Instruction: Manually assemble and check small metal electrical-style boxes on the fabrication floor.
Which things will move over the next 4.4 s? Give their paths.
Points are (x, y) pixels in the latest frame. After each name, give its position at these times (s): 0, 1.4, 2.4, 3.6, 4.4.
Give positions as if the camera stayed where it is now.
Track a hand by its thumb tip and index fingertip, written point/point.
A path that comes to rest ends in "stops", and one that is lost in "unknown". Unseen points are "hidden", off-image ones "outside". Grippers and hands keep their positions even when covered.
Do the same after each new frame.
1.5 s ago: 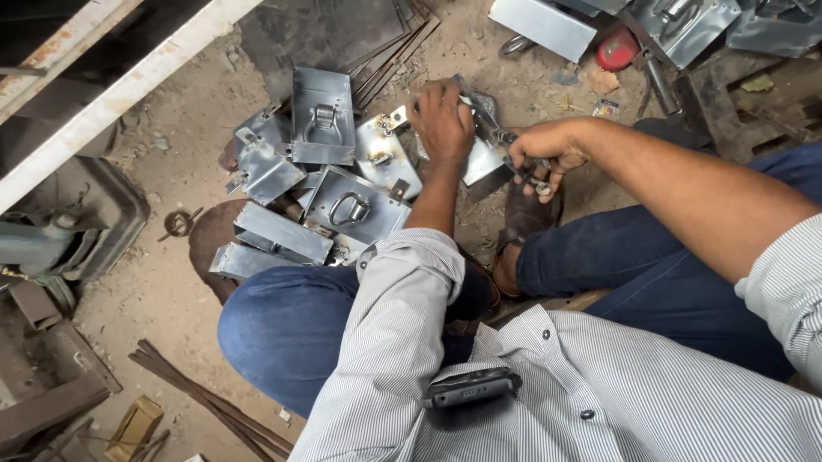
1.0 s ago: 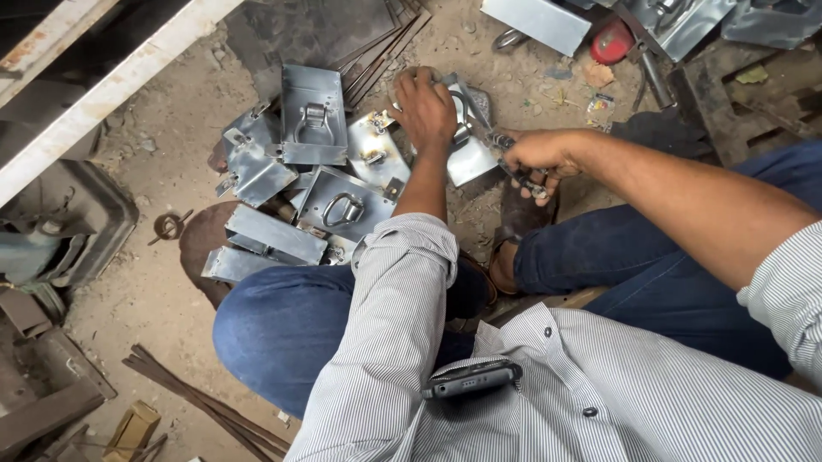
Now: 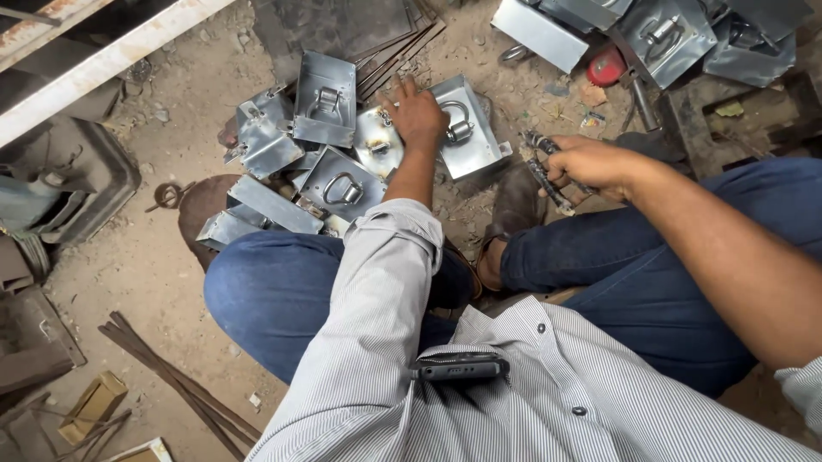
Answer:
metal pliers with dark handles: (541, 163) (535, 139) (616, 52) (553, 97) (575, 90)
galvanized metal box with ring handle: (464, 127) (450, 136) (528, 71) (720, 122) (720, 122)
galvanized metal box with ring handle: (343, 189) (343, 189) (343, 189) (348, 200) (452, 133)
left hand: (436, 107)/(426, 100) (436, 105)/(397, 75) (502, 115)/(500, 109) (374, 216)/(384, 185) (420, 131)/(416, 124)
right hand: (552, 170)/(541, 166) (549, 154)/(533, 138) (639, 108)/(615, 41) (551, 130)/(543, 113) (566, 123)/(560, 113)

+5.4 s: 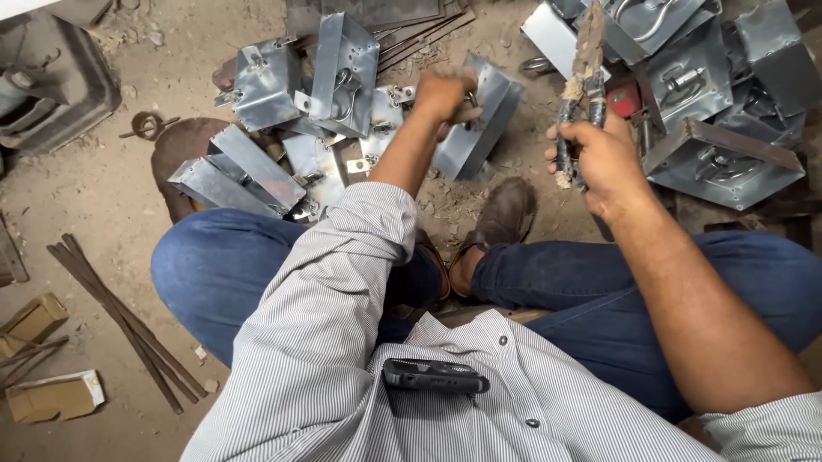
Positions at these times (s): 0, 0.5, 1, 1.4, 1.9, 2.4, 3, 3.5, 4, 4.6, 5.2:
metal pliers with dark handles: (584, 92) (555, 123) (500, 167) (503, 158) (488, 150) (494, 150) (490, 157) (492, 146) (495, 144) (489, 151) (497, 142)
galvanized metal box with ring handle: (477, 115) (448, 121) (466, 121) stops
left hand: (473, 82)/(471, 79) (457, 83)/(442, 76) (468, 82)/(462, 83) (466, 82)/(463, 76) (467, 84)/(461, 76) (468, 81)/(460, 77) (466, 81)/(459, 78) (463, 81)/(455, 82) (464, 81)/(459, 85) (464, 76)/(458, 81) (464, 91)/(458, 97)
right hand: (568, 126)/(562, 115) (551, 155)/(543, 133) (515, 180)/(506, 179) (514, 171)/(511, 173) (501, 167)/(499, 174) (499, 165)/(496, 171) (488, 172)/(496, 133) (499, 158)/(494, 167) (498, 155)/(497, 168) (487, 171)/(490, 126) (496, 138)/(498, 163)

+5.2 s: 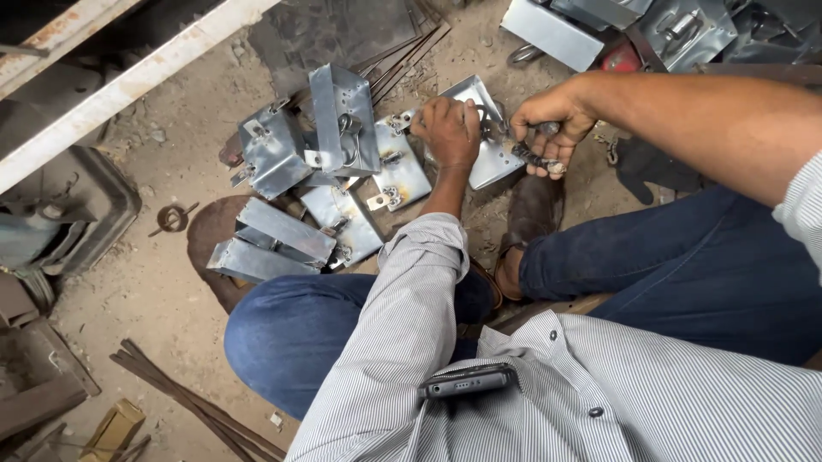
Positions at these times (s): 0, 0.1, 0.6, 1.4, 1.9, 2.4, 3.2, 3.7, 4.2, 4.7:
metal pliers with dark handles: (518, 142) (519, 142) (513, 147) (513, 155) (513, 152) (517, 149) (524, 164) (543, 156) (543, 156) (519, 171)
left hand: (471, 104)/(465, 111) (469, 105)/(465, 114) (471, 100)/(472, 107) (468, 90)/(468, 92) (473, 94)/(468, 101) (471, 112)/(466, 116) (468, 103)/(469, 102) (464, 93)/(453, 92) (457, 113)/(447, 95) (464, 110)/(449, 100)
right hand: (516, 139)/(524, 162) (517, 141)/(524, 161) (518, 157)/(514, 160) (516, 167)/(507, 134) (519, 163)/(509, 148) (518, 148)/(519, 159) (535, 164)/(529, 168) (554, 163)/(533, 125) (534, 172)/(534, 164) (534, 183)/(519, 171)

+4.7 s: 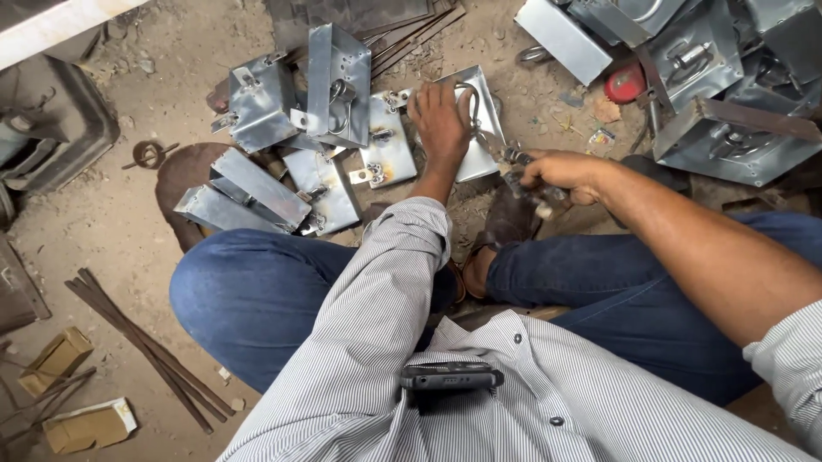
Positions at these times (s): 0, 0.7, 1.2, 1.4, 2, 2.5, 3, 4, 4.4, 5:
metal pliers with dark handles: (512, 164) (517, 164) (518, 155) (518, 156) (548, 131) (526, 148) (507, 154) (513, 165) (508, 148) (453, 129)
galvanized metal box with ring handle: (466, 124) (471, 118) (471, 117) (474, 114) (471, 110) (470, 116) (469, 117) (471, 120) (392, 97) (254, 161)
left hand: (469, 91)/(456, 78) (499, 178)/(477, 70) (482, 175)/(492, 79) (481, 164)/(488, 93) (475, 167)/(492, 139) (489, 163)/(468, 91) (484, 159)/(459, 133) (455, 87)/(465, 70) (375, 57)/(398, 16) (231, 124)/(247, 94)
right hand: (525, 178)/(513, 164) (520, 158)/(516, 160) (521, 154)/(516, 159) (520, 150)/(517, 157) (556, 148)/(548, 136) (527, 164)/(535, 167) (513, 162)/(523, 156) (522, 188)/(515, 157) (528, 165)/(513, 152) (486, 179)/(477, 148)

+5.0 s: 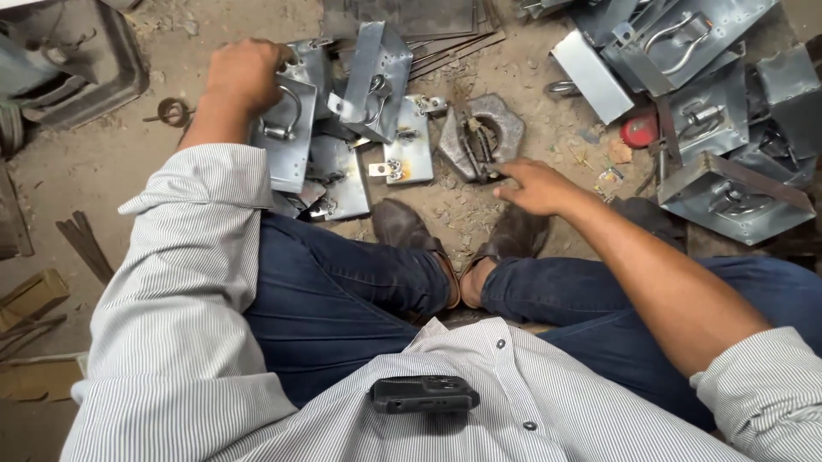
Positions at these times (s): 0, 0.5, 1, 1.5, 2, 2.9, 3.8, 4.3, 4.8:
galvanized metal box with ring handle: (277, 131) (321, 153) stops
left hand: (269, 85)/(290, 61) (428, 188)/(444, 145) (458, 166)/(472, 108) (452, 173)/(473, 114) (452, 188)/(468, 148) (483, 207)/(503, 165) (465, 188)/(472, 145) (460, 194)/(469, 153) (451, 172)/(451, 139)
right hand: (497, 189)/(494, 160) (520, 147)/(512, 102) (525, 139)/(514, 93) (519, 148)/(507, 106) (502, 162)/(489, 123) (488, 145)/(474, 101) (435, 75)/(417, 27) (440, 80)/(421, 32) (447, 90)/(429, 48)

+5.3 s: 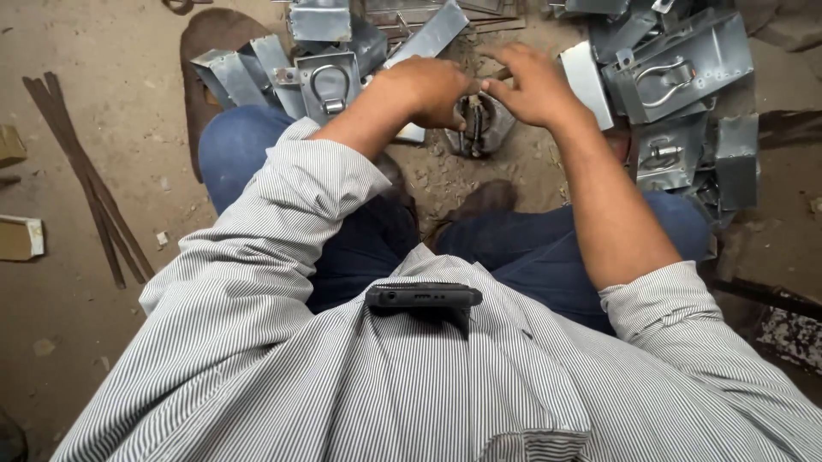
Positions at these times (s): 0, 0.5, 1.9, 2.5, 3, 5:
left hand: (460, 131)/(475, 91) (465, 130)/(475, 90) (464, 135)/(474, 100) (470, 136)/(484, 96) (473, 137)/(478, 106) (479, 141)/(495, 98)
right hand: (485, 85)/(480, 47) (496, 102)/(489, 68) (498, 108)/(493, 75) (505, 100)/(507, 65) (519, 108)/(519, 71) unknown

